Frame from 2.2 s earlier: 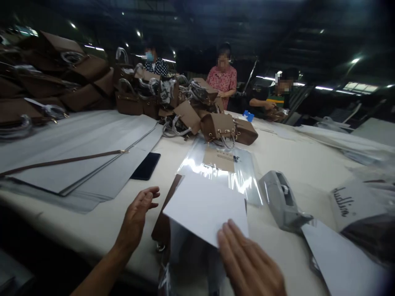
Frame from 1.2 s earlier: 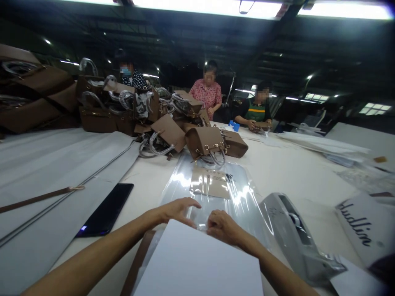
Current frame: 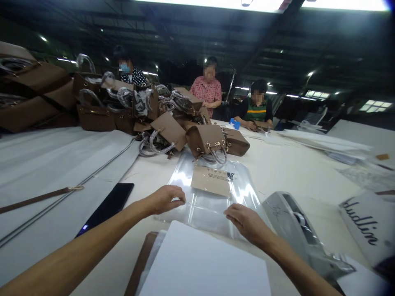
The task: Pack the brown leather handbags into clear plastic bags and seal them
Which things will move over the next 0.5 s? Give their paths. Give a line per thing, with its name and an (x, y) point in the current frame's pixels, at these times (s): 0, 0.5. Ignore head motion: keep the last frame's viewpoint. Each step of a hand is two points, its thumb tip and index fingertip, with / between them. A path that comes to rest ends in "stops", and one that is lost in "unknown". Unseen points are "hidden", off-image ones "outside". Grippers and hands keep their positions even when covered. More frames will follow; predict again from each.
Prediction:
left hand: (185, 203)/(184, 205) (190, 196)/(189, 201)
right hand: (228, 213)/(224, 216) (215, 209)/(225, 218)

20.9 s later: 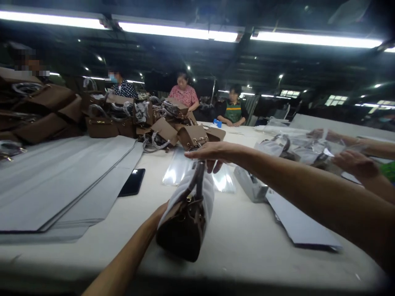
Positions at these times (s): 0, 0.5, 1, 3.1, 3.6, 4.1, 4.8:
brown handbag in white foam wrap: (187, 212) (208, 215) (196, 227) (195, 201) stops
tan cardboard insert: hidden hidden hidden hidden (242, 201) (243, 187) (248, 183)
right hand: (184, 155)/(197, 164) (242, 216)/(225, 194) unknown

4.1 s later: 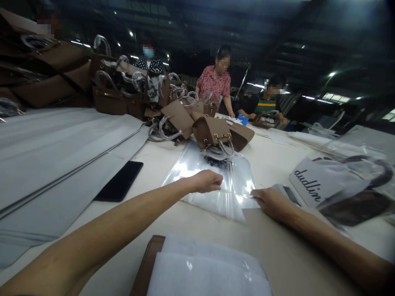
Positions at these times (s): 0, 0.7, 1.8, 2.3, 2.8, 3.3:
tan cardboard insert: (296, 247) (306, 240) (301, 225) (241, 229) (232, 225) (240, 203)
clear plastic bag with logo: (213, 181) (214, 184) (214, 184) (213, 171) stops
left hand: (220, 190)/(218, 189) (219, 202)/(212, 201) (215, 183)/(219, 183) (212, 192)/(220, 181) (210, 189)/(227, 181) (205, 187)/(228, 184)
right hand: (255, 196)/(253, 202) (260, 199)/(268, 203) (273, 179)/(266, 175) (280, 230)/(270, 213) (272, 228)/(269, 216) (265, 216)/(268, 209)

